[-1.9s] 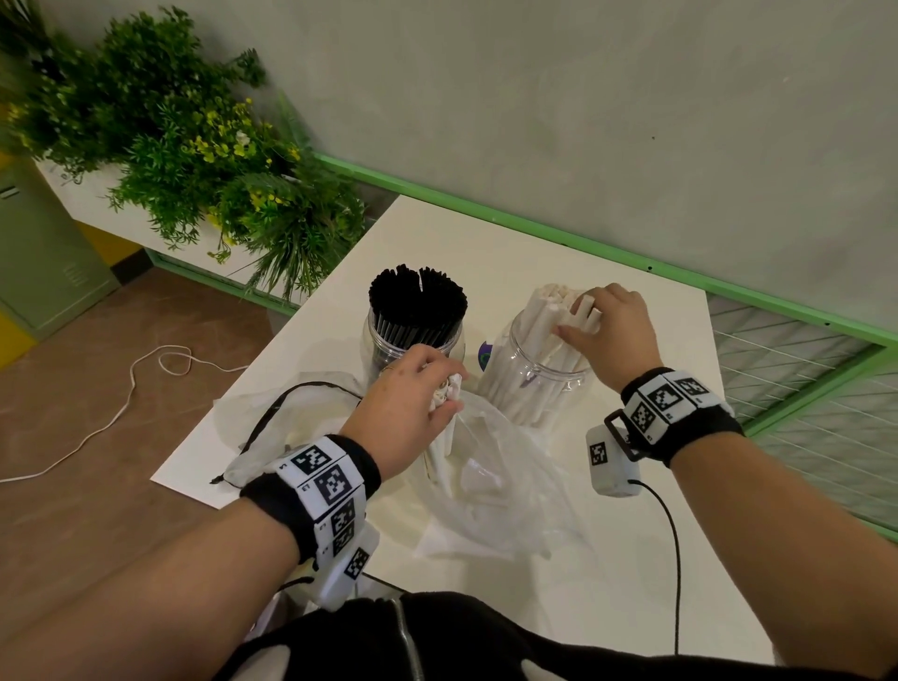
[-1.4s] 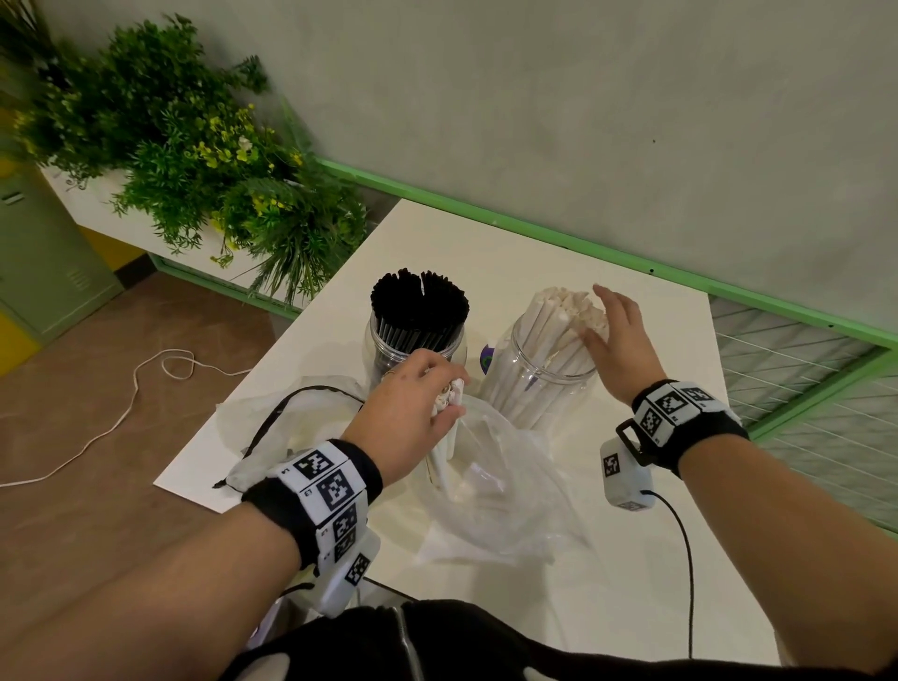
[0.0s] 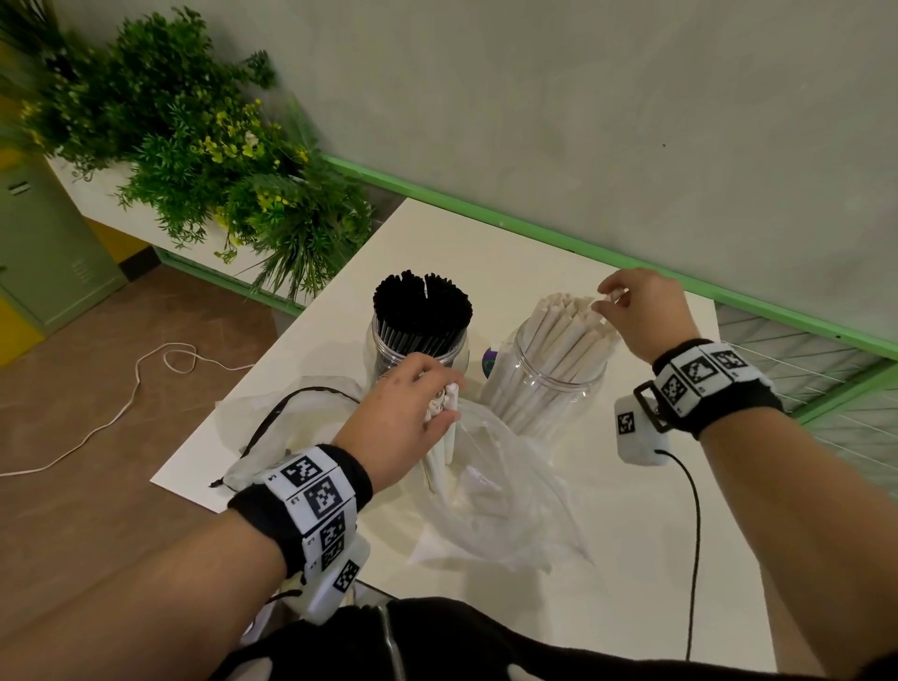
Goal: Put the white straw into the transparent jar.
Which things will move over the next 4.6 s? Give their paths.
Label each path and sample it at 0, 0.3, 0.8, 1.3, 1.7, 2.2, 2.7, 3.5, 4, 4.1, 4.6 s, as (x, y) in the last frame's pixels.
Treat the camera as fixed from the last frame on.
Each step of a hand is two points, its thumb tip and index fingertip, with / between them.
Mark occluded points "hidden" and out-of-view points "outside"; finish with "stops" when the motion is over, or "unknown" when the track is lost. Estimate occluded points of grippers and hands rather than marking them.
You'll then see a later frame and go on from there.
right hand: (599, 300)/(604, 292) (606, 296)/(612, 281) (521, 311)/(574, 266) (542, 304)/(558, 288) (544, 302)/(557, 292) (566, 297)/(554, 287) (554, 297)/(551, 286) (552, 299)/(551, 297) (549, 308)/(554, 279) (547, 310)/(556, 276) (494, 390)/(486, 351)

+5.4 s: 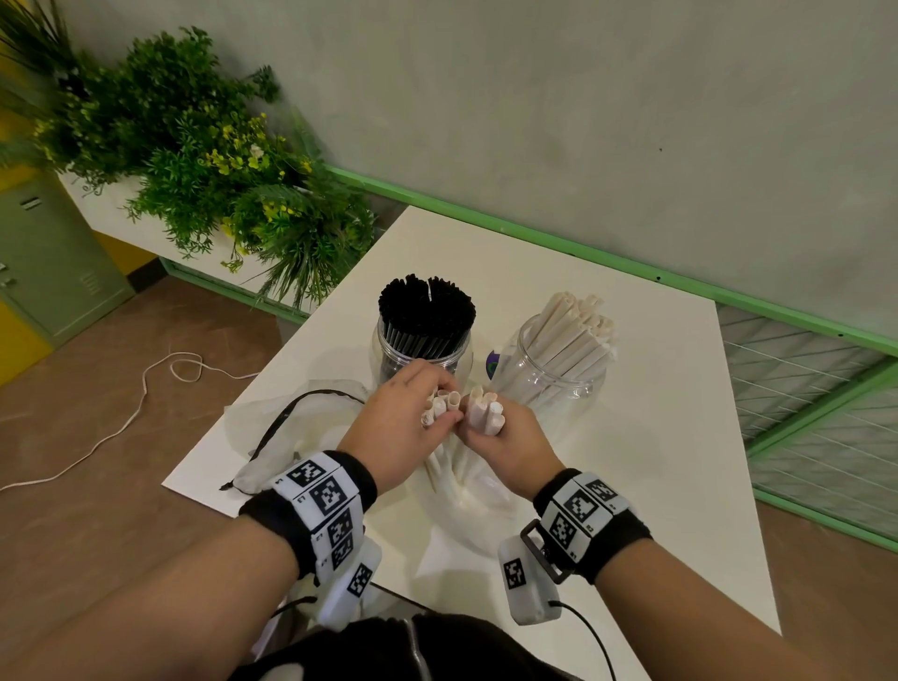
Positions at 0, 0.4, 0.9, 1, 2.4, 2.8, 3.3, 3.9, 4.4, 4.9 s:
bundle of white straws: (441, 428) (439, 430) (441, 435) (442, 435) (448, 439) (449, 439) (464, 432) (450, 405) (456, 425) (464, 424)
small bunch of white straws: (483, 423) (477, 433) (505, 416) (501, 418) (558, 322) (542, 340) (559, 353) hidden hidden hidden
small bunch of white straws: hidden hidden hidden hidden hidden hidden hidden (480, 435) (483, 437) (508, 434)
left hand: (455, 412)/(454, 394) (460, 411)/(456, 397) (463, 413)/(458, 397) (464, 412)/(460, 397) (468, 411)/(467, 399) (473, 406)/(473, 396) (498, 406)/(492, 385) (472, 428)/(464, 350) (464, 429)/(478, 366) (485, 415)/(491, 403)
right hand: (454, 423)/(457, 418) (452, 421)/(452, 412) (495, 393)/(508, 351) (489, 399)/(502, 361) (556, 300)/(587, 275) (559, 337)/(554, 304) (602, 399)/(622, 363) (449, 432)/(453, 402) (459, 439)/(454, 426) (488, 426)/(489, 408)

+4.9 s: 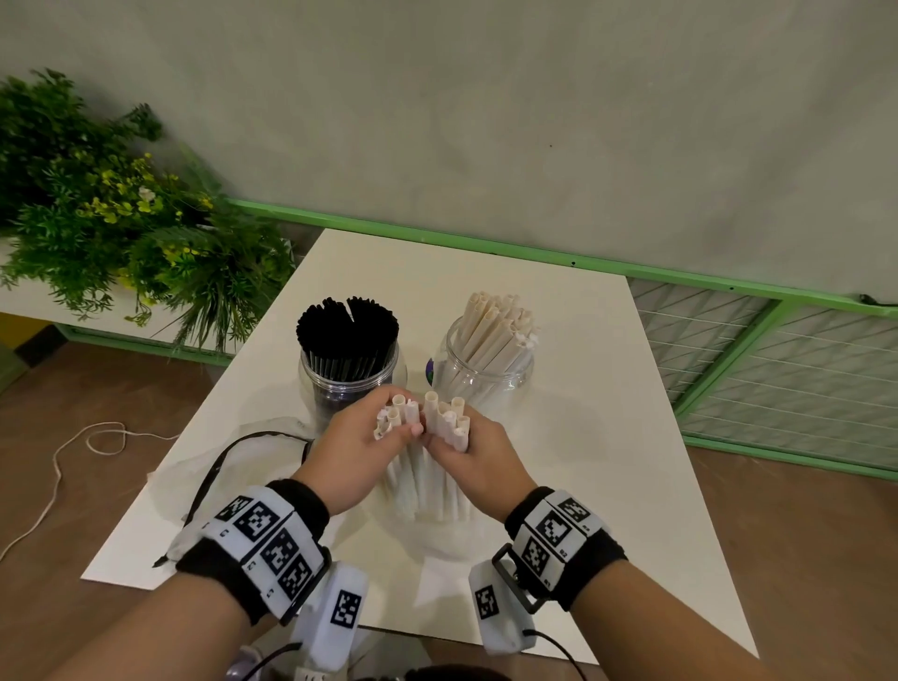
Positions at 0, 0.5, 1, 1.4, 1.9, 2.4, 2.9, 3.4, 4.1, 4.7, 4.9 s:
small bunch of white straws: (446, 438) (504, 411) (515, 289) (476, 328) (462, 357) hidden hidden hidden hidden hidden hidden
left hand: (419, 424)/(422, 412) (410, 401)/(425, 373) (416, 406)/(428, 404) (410, 406)/(422, 402) (411, 396)/(420, 398) (419, 398)/(430, 398) (414, 398)/(425, 396) stops
right hand: (426, 434)/(424, 417) (500, 366)/(501, 349) (522, 225)/(540, 224) (470, 297)/(496, 263) (476, 332)/(463, 304) (457, 320)/(459, 306) (466, 295)/(463, 276) (458, 329)/(464, 287) (471, 296)/(461, 283) (461, 317)/(471, 310) (462, 316)/(465, 318)

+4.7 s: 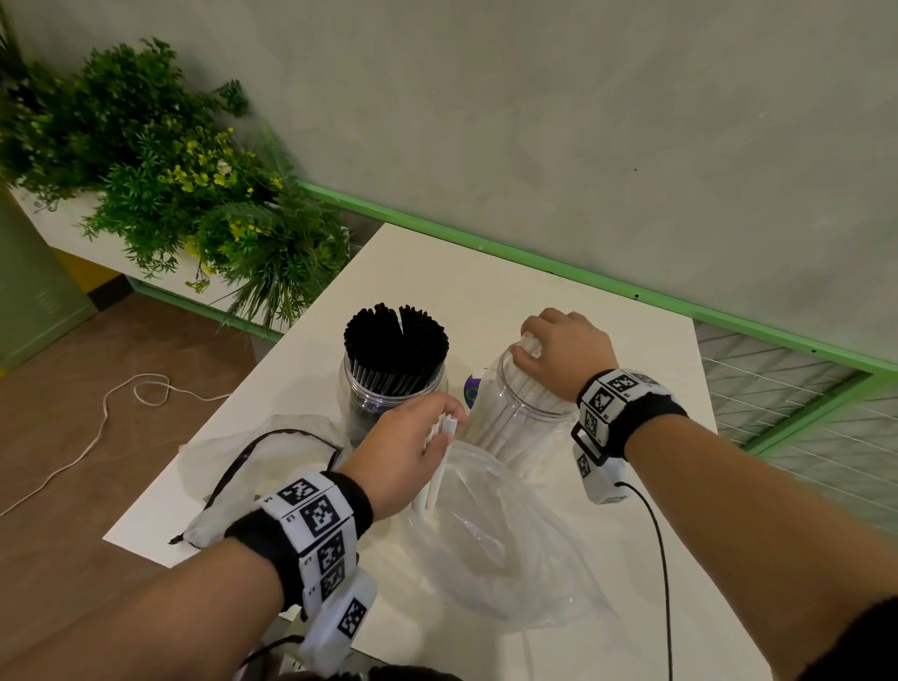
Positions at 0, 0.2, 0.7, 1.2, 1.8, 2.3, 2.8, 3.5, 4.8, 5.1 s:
bundle of white straws: (435, 456) (433, 460) (430, 459) (433, 460) (413, 474) (402, 487) (406, 484) (417, 483) (440, 475) (437, 481)
left hand: (455, 424)/(466, 424) (451, 425)/(463, 427) (445, 425)/(458, 424) (448, 426)/(462, 422) (412, 466)/(426, 441) (411, 463)/(420, 456) (418, 461)/(426, 456) (434, 477)/(439, 465) (447, 476)/(440, 459) (447, 476)/(441, 457)
right hand: (515, 344)/(526, 337) (518, 346)/(520, 347) (517, 344)/(527, 331) (500, 351)/(504, 323) (438, 481)/(413, 440) (480, 577)/(467, 490) (476, 613)/(489, 529) (553, 481)/(534, 472) (545, 620)/(566, 561) (538, 493)/(555, 490)

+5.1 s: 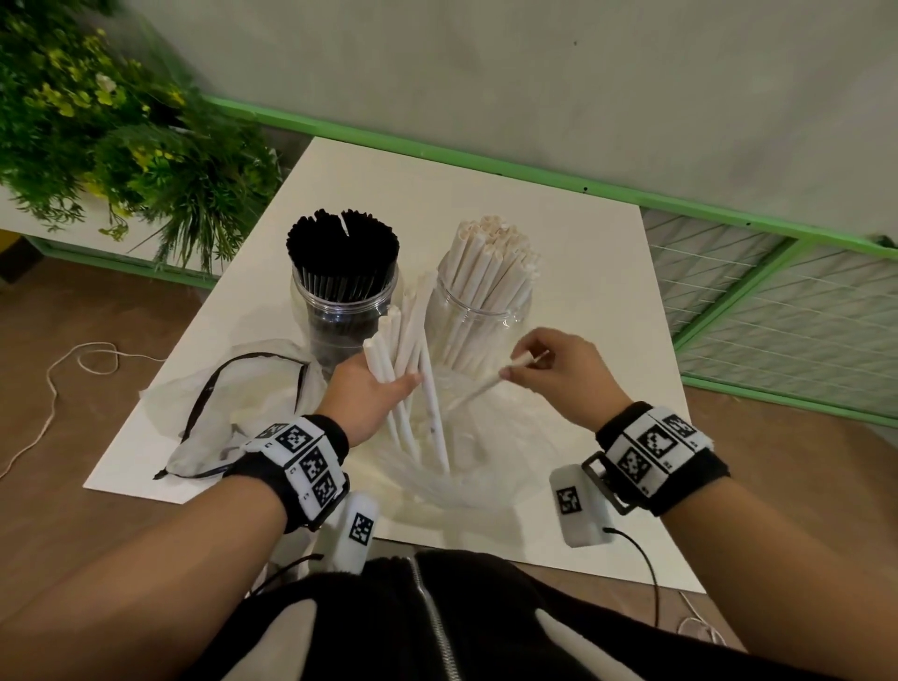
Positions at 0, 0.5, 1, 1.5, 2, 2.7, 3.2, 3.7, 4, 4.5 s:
bundle of white straws: (407, 376) (396, 359) (419, 364) (430, 373) (444, 369) (515, 298) (587, 176) (539, 206) (531, 211) (512, 252)
left hand: (415, 370)/(408, 356) (416, 378)/(412, 353) (433, 383)/(432, 373) (426, 400)/(419, 373) (409, 396)/(411, 379) (492, 422)/(475, 351) (471, 316)/(463, 267) (438, 313)/(458, 285) (445, 312)/(464, 281) (468, 279)/(444, 233)
right hand: (501, 370)/(517, 364) (431, 372)/(424, 360) (434, 318)/(426, 305) (414, 345)/(420, 334) (407, 360)/(428, 339) (480, 280)/(484, 272) (563, 155)/(576, 144) (514, 183)/(516, 186) (503, 193)/(507, 192) (486, 242)/(509, 215)

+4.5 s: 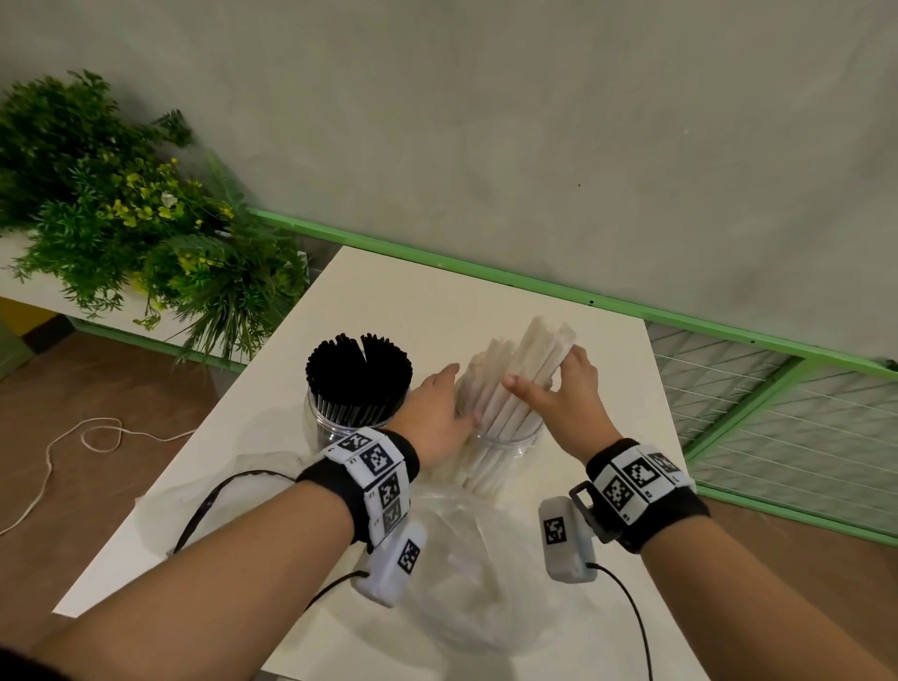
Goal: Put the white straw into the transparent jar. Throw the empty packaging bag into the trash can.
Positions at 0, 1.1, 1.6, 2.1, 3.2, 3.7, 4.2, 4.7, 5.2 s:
bundle of white straws: (522, 386) (516, 401) (496, 413) (481, 406) (503, 396) (501, 400) (486, 409) (478, 413) (497, 416)
clear plastic packaging bag: (470, 573) (470, 573) (470, 573) (470, 573) (470, 573) (470, 573) (470, 573) (470, 573) (469, 597)
left hand: (478, 409)/(456, 360) (483, 388)/(485, 342) (475, 383)/(487, 383) (454, 395)/(462, 361) (495, 359)/(457, 337) (477, 369)/(466, 348) (466, 391)/(471, 386) (431, 438)/(441, 428) (400, 503)/(390, 519)
right hand: (497, 377)/(519, 350) (511, 407)/(541, 363) (513, 428)/(521, 375) (474, 376)/(483, 331) (497, 410)/(535, 360) (496, 394)/(538, 368) (504, 401)/(505, 353) (486, 391)/(489, 344) (561, 602)/(562, 592)

